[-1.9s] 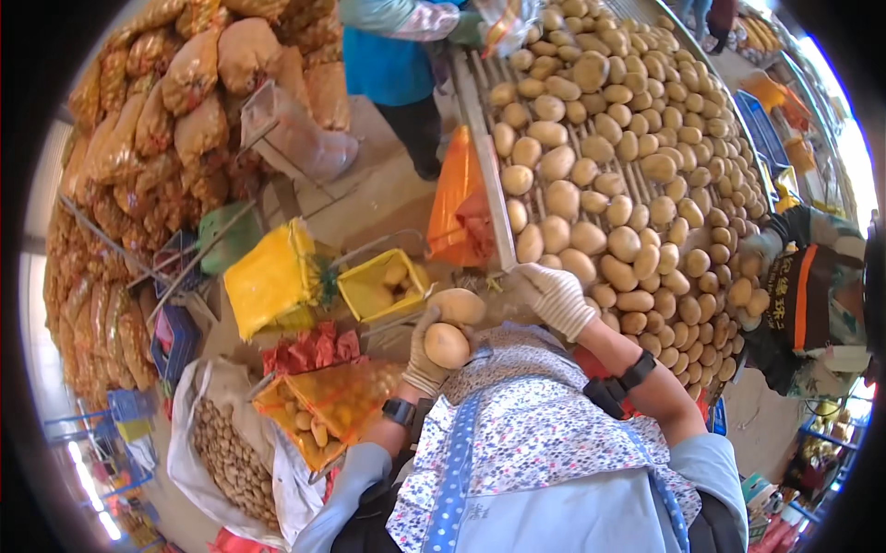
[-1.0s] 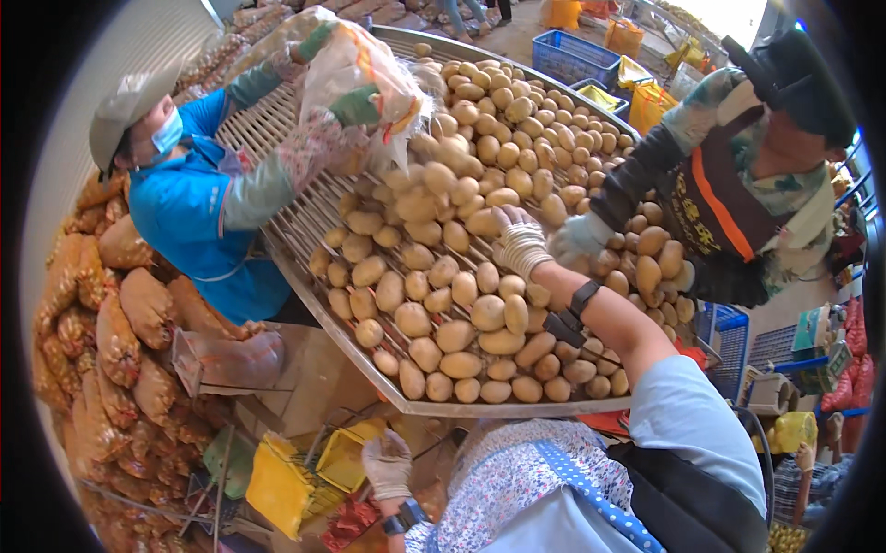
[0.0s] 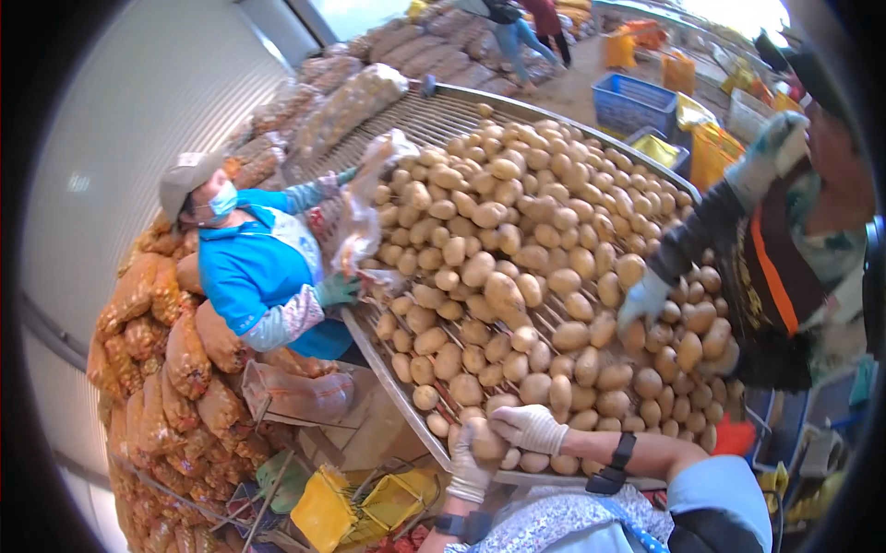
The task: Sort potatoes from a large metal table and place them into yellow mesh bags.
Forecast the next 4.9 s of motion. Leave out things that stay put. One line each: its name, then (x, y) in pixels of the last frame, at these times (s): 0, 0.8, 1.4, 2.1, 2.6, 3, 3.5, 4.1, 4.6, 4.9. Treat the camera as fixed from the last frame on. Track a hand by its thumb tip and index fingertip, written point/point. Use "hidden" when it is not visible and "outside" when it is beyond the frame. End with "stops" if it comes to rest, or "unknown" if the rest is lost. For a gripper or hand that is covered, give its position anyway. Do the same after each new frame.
oblong pinkish potato: (483, 438) (419, 520) (431, 482) (410, 505) (394, 529) hidden hidden hidden hidden hidden
plump pale potato: (570, 336) (570, 336) (599, 362) (451, 466) (403, 515) hidden hidden hidden hidden hidden
smooth oval potato: hidden hidden hidden hidden hidden hidden (460, 386) (450, 488) (410, 511) hidden
left hand: (463, 423)/(488, 418) (399, 514)/(422, 499) (409, 472)/(443, 466) (391, 501)/(417, 489) (385, 530)/(398, 511) (391, 505)/(401, 497) (440, 486)/(447, 484) (423, 479)/(445, 471) (393, 518)/(411, 508) (390, 517)/(403, 512)
right hand: (491, 431)/(493, 423) (616, 323)/(623, 296) (600, 348)/(612, 325) (468, 453)/(471, 434) (463, 512)/(460, 496) (485, 445)/(481, 433) (468, 400)/(453, 382) (440, 473)/(437, 472) (449, 502)/(447, 497) (454, 498)/(452, 493)

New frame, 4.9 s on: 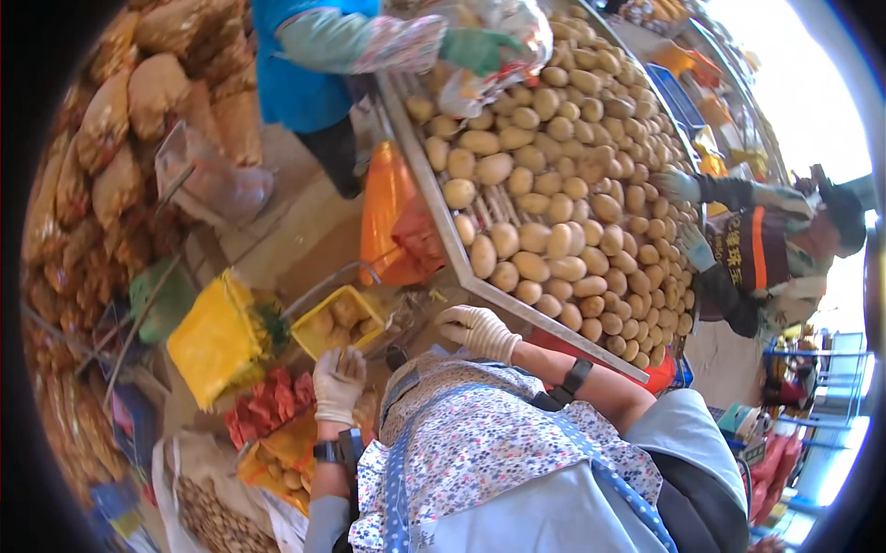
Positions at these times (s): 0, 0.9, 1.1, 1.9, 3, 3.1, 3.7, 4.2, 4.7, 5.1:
small round potato: hidden (438, 196) (452, 210) (419, 369) (416, 410) (388, 439) hidden hidden hidden hidden
large lumpy potato: (595, 163) (595, 163) (595, 163) (598, 172) (458, 368) (423, 400) (343, 515) (301, 543) hidden hidden
left hand: (323, 350)/(336, 347) (368, 388)/(383, 377) (375, 356)/(395, 343) (396, 348)/(410, 335) (401, 399)/(402, 371) (359, 437)/(370, 415) (318, 509)/(322, 477) (300, 552)/(293, 535) (275, 441)/(280, 437) (364, 359)/(375, 354)
right hand: (444, 331)/(440, 325) (446, 210)/(428, 195) (451, 228)/(447, 192) (593, 189)/(571, 161) (483, 347)/(435, 303) (451, 376)/(417, 344) (364, 488)/(341, 462) (370, 467)/(353, 450) (443, 385)/(437, 361) (518, 255)/(509, 238)

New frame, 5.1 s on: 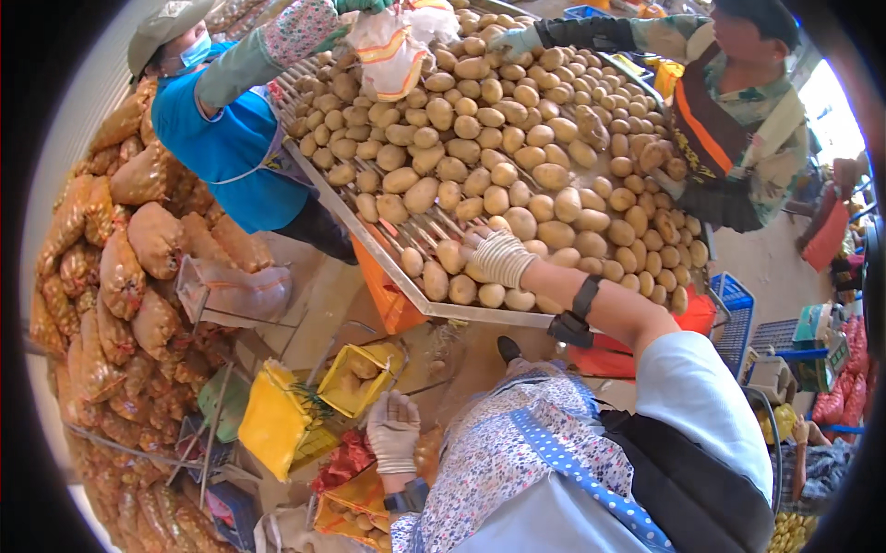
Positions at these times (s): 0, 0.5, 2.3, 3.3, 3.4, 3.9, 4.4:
left hand: (375, 401)/(382, 394) (388, 405)/(394, 390) (353, 410)/(367, 394) (359, 519)/(359, 513) (343, 497)/(342, 491) (344, 417)/(338, 409) (404, 294)/(388, 298)
right hand: (479, 262)/(466, 250) (480, 252)/(457, 232) (381, 363)/(392, 395) (414, 418)/(413, 419) (408, 421)/(405, 421) (468, 329)/(467, 311) (606, 305)/(614, 282)

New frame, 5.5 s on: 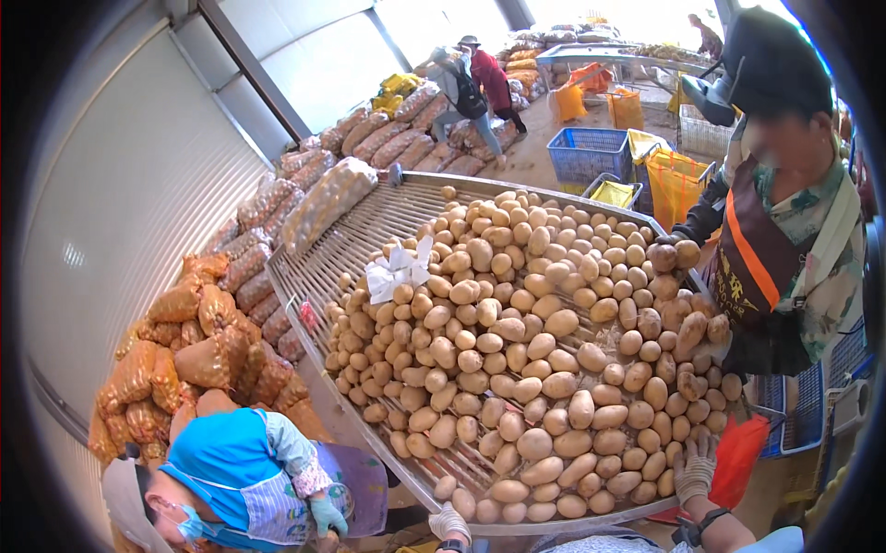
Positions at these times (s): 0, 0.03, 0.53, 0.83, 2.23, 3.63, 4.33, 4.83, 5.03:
left hand: (449, 500)/(440, 505) (449, 500)/(440, 505) (449, 500)/(441, 505) (448, 500)/(442, 506) (442, 495)/(439, 509) (445, 496)/(441, 508) (446, 497)/(440, 507) (452, 498)/(442, 504) (448, 498)/(422, 503)
right hand: (677, 459)/(689, 442) (678, 459)/(689, 442) (678, 459)/(688, 445) (679, 459)/(688, 447) (674, 458)/(685, 446) (675, 458)/(686, 446) (676, 456)/(686, 446) (678, 456)/(689, 444) (652, 446)/(658, 420)

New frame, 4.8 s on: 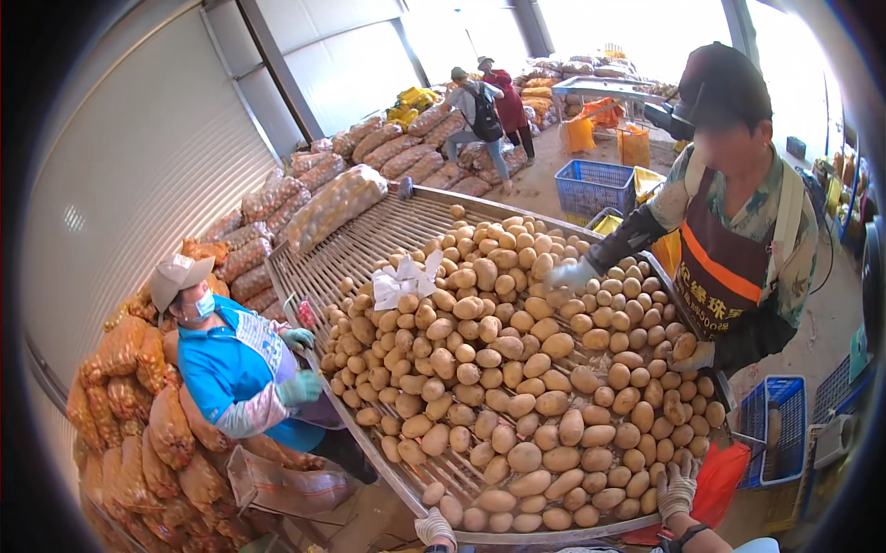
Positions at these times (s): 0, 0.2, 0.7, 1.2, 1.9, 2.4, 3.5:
left hand: (437, 506)/(425, 512) (433, 506)/(406, 509) stops
right hand: (661, 478)/(671, 468) (637, 465)/(644, 441) (446, 233)/(451, 195) (434, 228)/(434, 194) (672, 462)/(684, 441) (687, 479)/(691, 479) (690, 476)/(695, 477)

